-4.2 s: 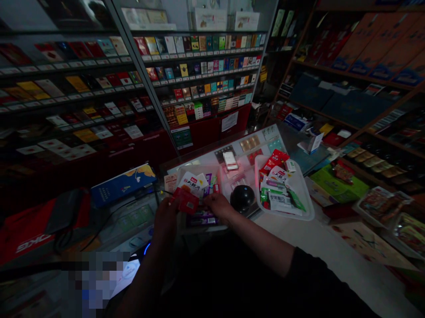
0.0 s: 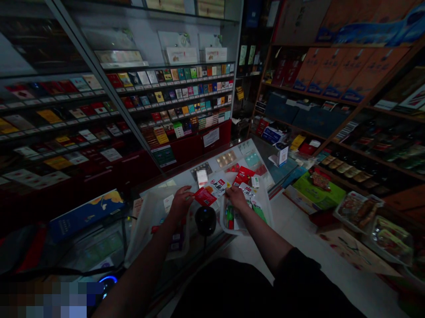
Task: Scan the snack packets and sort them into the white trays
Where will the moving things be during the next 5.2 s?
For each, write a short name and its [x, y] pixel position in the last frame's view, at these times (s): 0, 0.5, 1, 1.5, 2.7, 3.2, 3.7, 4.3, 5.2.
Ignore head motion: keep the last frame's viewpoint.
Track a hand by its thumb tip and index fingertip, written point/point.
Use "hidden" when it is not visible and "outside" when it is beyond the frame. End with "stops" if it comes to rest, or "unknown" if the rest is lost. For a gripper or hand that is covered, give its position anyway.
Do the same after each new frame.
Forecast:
red and white snack pouch: [211, 192] [227, 186] [248, 202] [254, 215] stops
small white packet: [168, 203] [168, 203] [168, 203] [168, 203] [168, 203] [168, 204] [166, 202] [186, 186] [207, 189]
left hand: [193, 196]/[195, 196] [208, 193]/[211, 194] [232, 209]/[233, 211] [241, 219]/[242, 220] [163, 219]/[163, 212] [164, 219]/[167, 214] [160, 217]/[165, 206] [174, 206]/[180, 189] [191, 208]/[200, 190]
right hand: [226, 188]/[226, 194] [243, 184]/[242, 190] unknown

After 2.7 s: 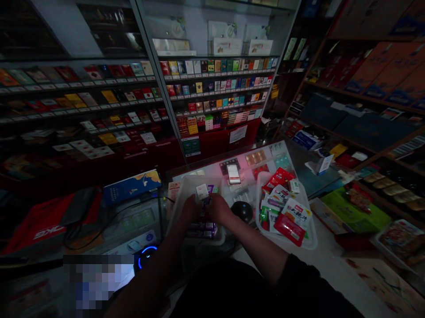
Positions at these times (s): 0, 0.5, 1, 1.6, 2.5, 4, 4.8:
small white packet: [203, 191] [201, 191] [201, 189] [226, 177] [242, 184] stops
left hand: [198, 204]/[197, 198] [199, 204]/[200, 200] [197, 202]/[201, 193] [217, 194]/[223, 178] [227, 199]/[236, 183] [234, 196]/[237, 188] [235, 195]/[238, 187]
right hand: [209, 206]/[207, 198] [203, 202]/[206, 198] [203, 199]/[204, 197] [235, 197]/[232, 180] [253, 205]/[247, 187] [252, 195]/[249, 189] [256, 195]/[252, 189]

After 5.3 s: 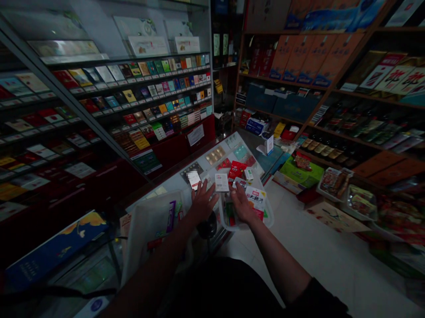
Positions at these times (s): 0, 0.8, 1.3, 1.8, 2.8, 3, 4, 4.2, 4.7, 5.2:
thin red snack stick: [157, 243] [157, 243] [157, 243] [157, 243] [156, 243] [156, 235] [187, 204] [191, 201] [195, 201] [199, 202]
right hand: [232, 191]/[229, 184] [219, 190]/[219, 184] [186, 208]/[189, 195] [161, 247]/[165, 242] [160, 245]/[165, 233] [163, 240]/[168, 229] unknown

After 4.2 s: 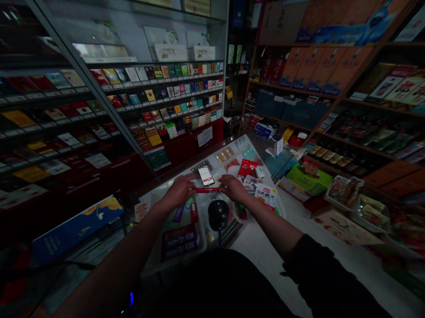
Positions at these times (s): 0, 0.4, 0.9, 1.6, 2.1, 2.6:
thin red snack stick: [207, 190] [210, 192] [213, 194] [222, 190] [243, 192] [245, 197]
left hand: [196, 191]/[197, 192] [196, 190]/[199, 192] [199, 191]/[200, 194] [210, 190]/[212, 192] [235, 199]/[235, 200] [239, 202]/[239, 201]
right hand: [221, 189]/[220, 190] [223, 189]/[221, 192] [227, 191]/[224, 193] [237, 186]/[235, 187] [250, 183]/[247, 185] unknown

